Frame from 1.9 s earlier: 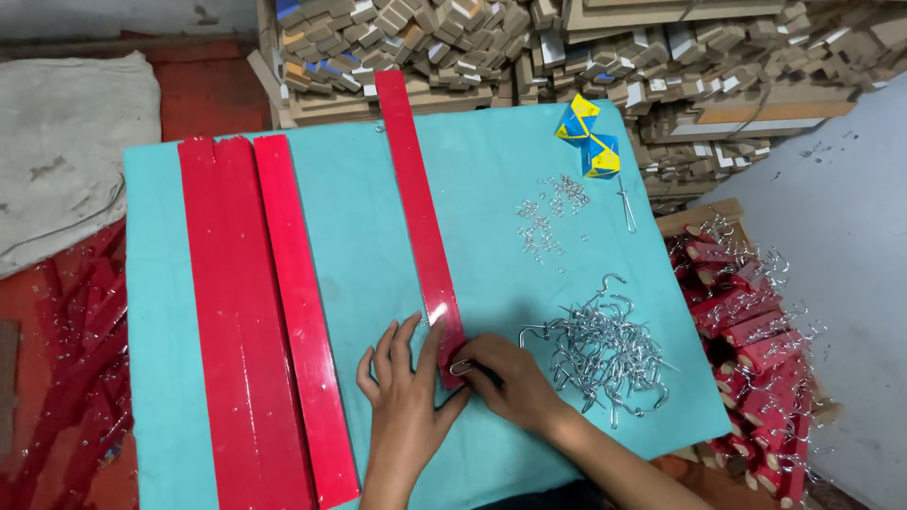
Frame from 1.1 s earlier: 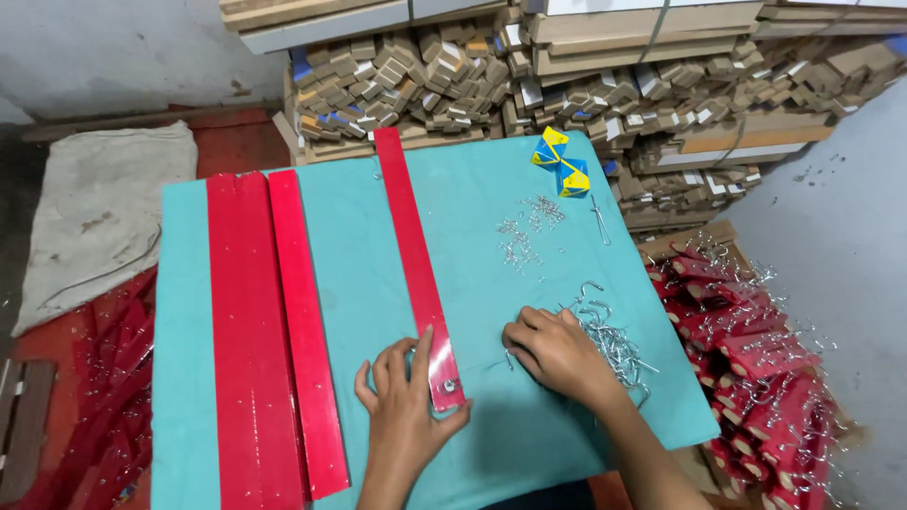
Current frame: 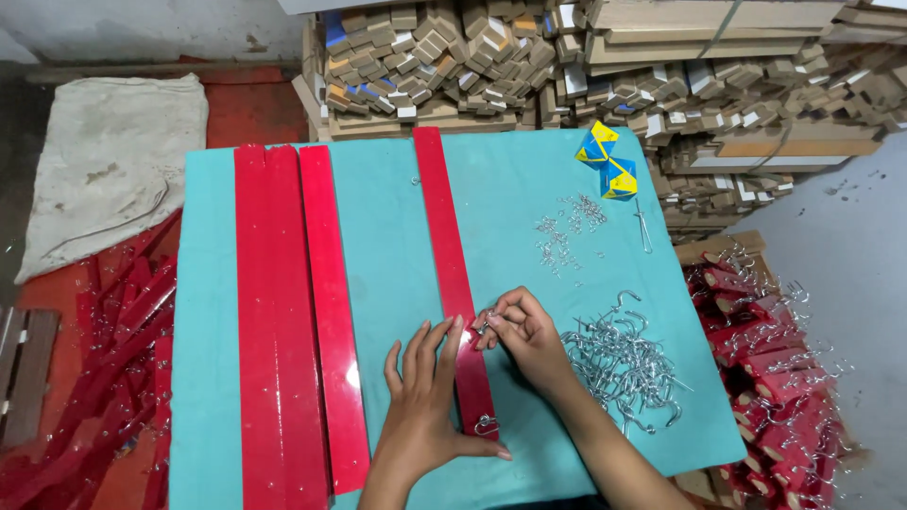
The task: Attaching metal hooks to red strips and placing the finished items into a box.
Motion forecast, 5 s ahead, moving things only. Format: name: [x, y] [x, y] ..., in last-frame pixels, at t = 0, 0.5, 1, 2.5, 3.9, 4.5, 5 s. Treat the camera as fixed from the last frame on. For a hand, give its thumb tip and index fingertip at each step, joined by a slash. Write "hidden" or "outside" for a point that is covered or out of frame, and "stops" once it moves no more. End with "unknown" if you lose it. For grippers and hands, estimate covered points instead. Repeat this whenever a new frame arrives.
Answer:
metal hook: [483, 320] [484, 325] hidden hidden [479, 345] stops
metal hook: hidden hidden hidden [622, 290] [475, 241] [459, 233] [468, 253]
left hand: [516, 462]/[460, 324] [516, 463]/[460, 325] [523, 437]/[482, 324] [539, 384]/[511, 299] [470, 305]/[456, 265] [466, 305]/[447, 263] [462, 307]/[443, 262]
right hand: [491, 318]/[497, 317] [494, 322]/[496, 321] [480, 341]/[473, 342] [592, 295]/[610, 300] [483, 250]/[479, 245] [473, 252]/[461, 253] [465, 250]/[461, 255]

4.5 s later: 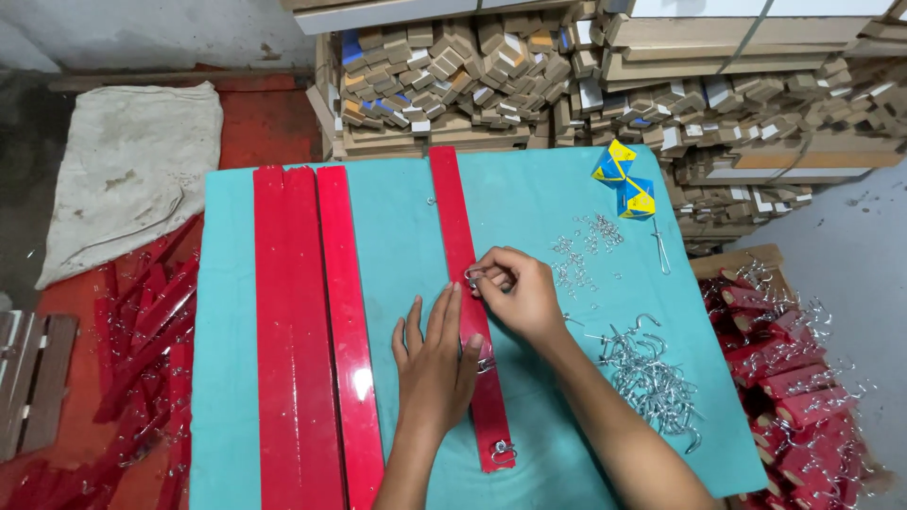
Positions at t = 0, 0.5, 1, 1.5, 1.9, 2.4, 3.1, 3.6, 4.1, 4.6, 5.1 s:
red wooden strip: [471, 307] [473, 315] [477, 323] [479, 322] [476, 313] [486, 343] [491, 358] [488, 351] [484, 348] [484, 350] [489, 356]
metal hook: [473, 276] [475, 284] [475, 297] [476, 293] [485, 327] stops
metal hook: hidden hidden hidden hidden [557, 313] [548, 295] [513, 303] [503, 242] [490, 237] [485, 240] [494, 246]
left hand: [478, 334]/[458, 288] [474, 336]/[454, 289] [475, 338]/[449, 290] [499, 346]/[452, 291] [508, 381]/[497, 332] [511, 418]/[517, 378] [475, 274]/[474, 244] [457, 276]/[468, 254] [455, 275]/[464, 256] [453, 277]/[456, 252] [494, 282]/[489, 236]
right hand: [484, 277]/[472, 279] [476, 276]/[472, 281] [471, 284]/[461, 282] [471, 295]/[472, 261] [556, 327]/[553, 300] [547, 310]/[552, 299] [518, 318]/[513, 291] [495, 247]/[504, 241] [476, 236]/[486, 235] [473, 236]/[484, 236] [476, 254]/[484, 249]

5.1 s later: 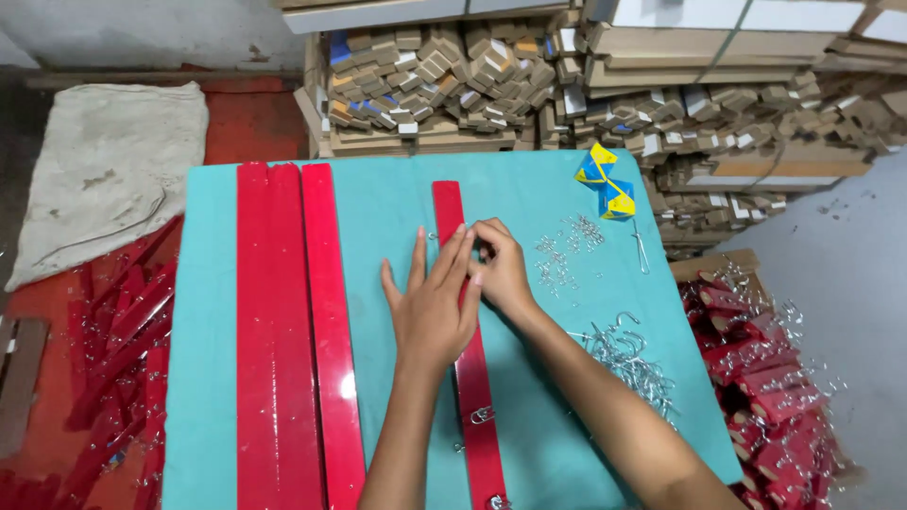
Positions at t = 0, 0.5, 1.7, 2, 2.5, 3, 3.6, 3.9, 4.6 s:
red wooden strip: [471, 350] [476, 353] [480, 375] [469, 340] [465, 330] stops
metal hook: [478, 244] hidden [457, 247] stops
metal hook: hidden [577, 290] [536, 283] [469, 201] [468, 185] [467, 185] [467, 186] [467, 185] [448, 187]
left hand: [476, 278]/[471, 233] [483, 277]/[471, 238] [527, 299]/[535, 306] [442, 234]/[428, 200] [428, 232]/[441, 196] [425, 233]/[442, 196] [425, 237]/[446, 195] [423, 235]/[446, 195] [424, 237]/[434, 186]
right hand: [459, 252]/[467, 247] [575, 294]/[569, 282] [517, 280]/[520, 284] [475, 182]/[474, 208] [474, 167]/[478, 194] [474, 167]/[478, 195] [473, 169]/[476, 195] [473, 167]/[477, 192] [450, 181]/[458, 193]

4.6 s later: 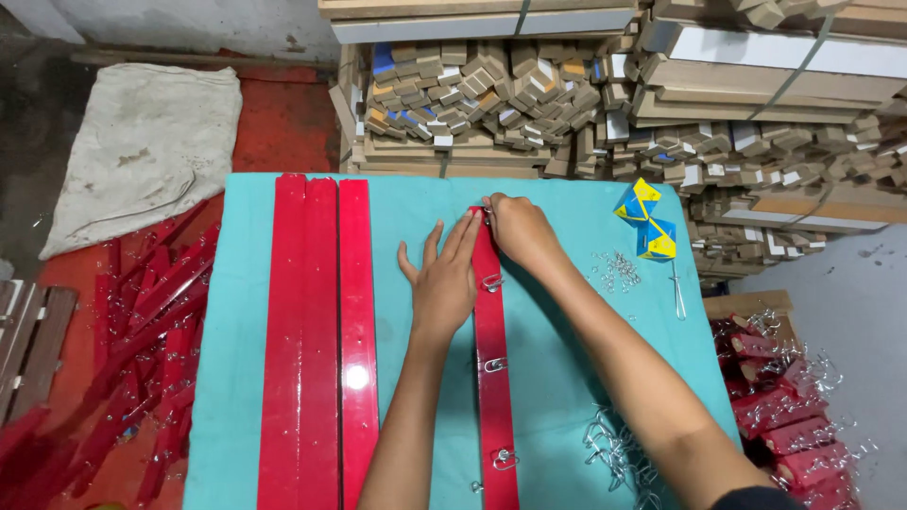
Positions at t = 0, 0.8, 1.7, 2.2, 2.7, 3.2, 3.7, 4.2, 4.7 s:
red wooden strip: [492, 368] [493, 388] [542, 405] [865, 463] outside [870, 490] [847, 476] [866, 475] [868, 474]
metal hook: [505, 458] [505, 458] [553, 473] [765, 509] hidden hidden hidden hidden hidden
metal hook: [495, 366] [495, 366] [548, 368] [847, 460] hidden hidden hidden hidden hidden
metal hook: [492, 283] [492, 283] [574, 289] outside hidden hidden hidden hidden hidden
metal hook: [488, 214] [490, 217] [588, 226] outside hidden hidden hidden hidden hidden
left hand: [459, 265]/[476, 215] [485, 353]/[458, 325] outside/[523, 427] outside/[725, 491] outside [799, 504]/[787, 466] [788, 499]/[773, 475] [839, 504]/[833, 487] [822, 500]/[815, 479]
right hand: [490, 206]/[496, 218] [515, 250]/[519, 261] [559, 359]/[549, 363] [881, 467]/[863, 451] outside [896, 457]/[874, 483] [864, 477]/[852, 498] [866, 463]/[875, 450] [836, 466]/[840, 460]

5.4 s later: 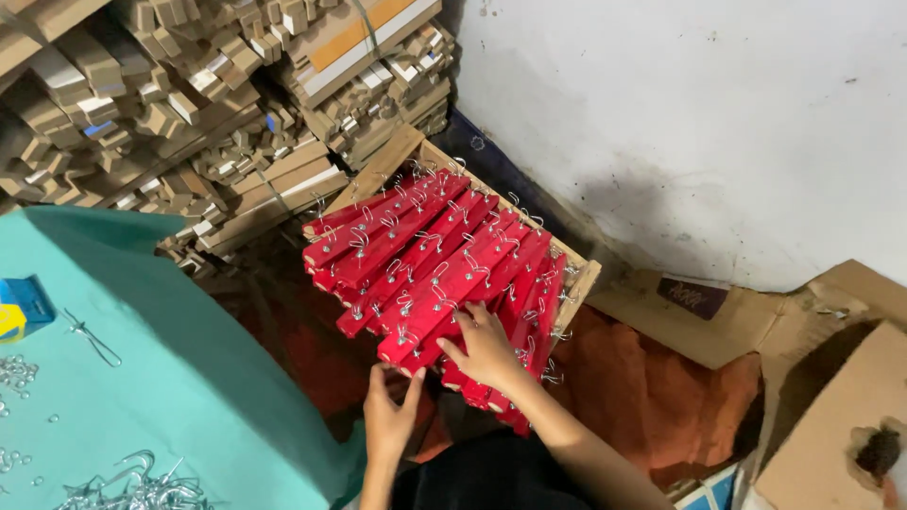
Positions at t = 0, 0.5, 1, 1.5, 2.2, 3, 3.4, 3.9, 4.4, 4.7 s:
red wooden strip: [475, 302] [479, 303] [476, 304] [455, 327] hidden hidden hidden hidden hidden hidden
left hand: [420, 373]/[404, 369] [423, 372]/[407, 365] [429, 374]/[410, 370] [381, 393]/[323, 356] outside outside outside outside outside outside
right hand: [438, 339]/[455, 312] [473, 325]/[474, 302] [477, 325]/[477, 301] [418, 341]/[418, 289] outside outside outside outside outside outside

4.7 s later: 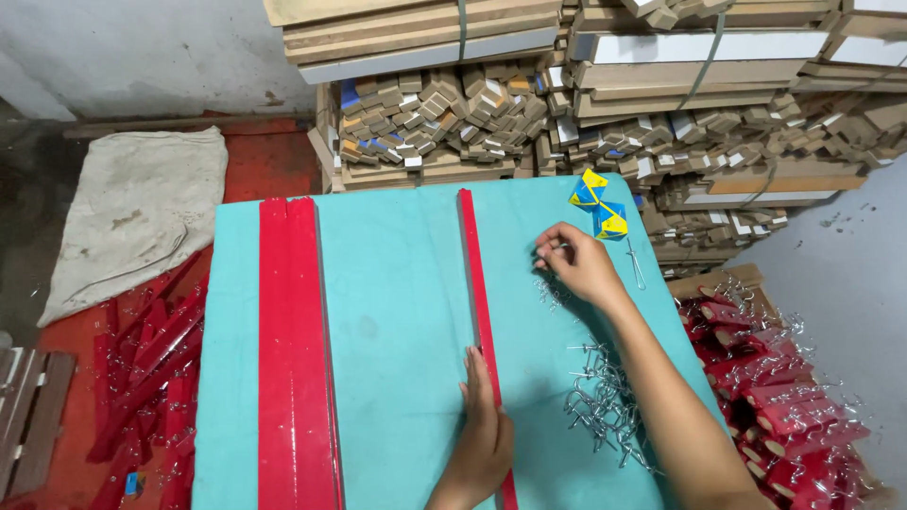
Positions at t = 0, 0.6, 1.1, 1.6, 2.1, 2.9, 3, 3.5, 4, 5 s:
small metal screw eye: [539, 259] [474, 226] stops
right hand: [549, 252]/[540, 247] [473, 224]/[473, 216] [472, 228]/[474, 225] [476, 232]/[478, 237] [475, 237]/[468, 230] [471, 232]/[482, 233] [473, 230]/[486, 237] [472, 232]/[488, 236] [471, 236]/[474, 234] [472, 231]/[485, 237]

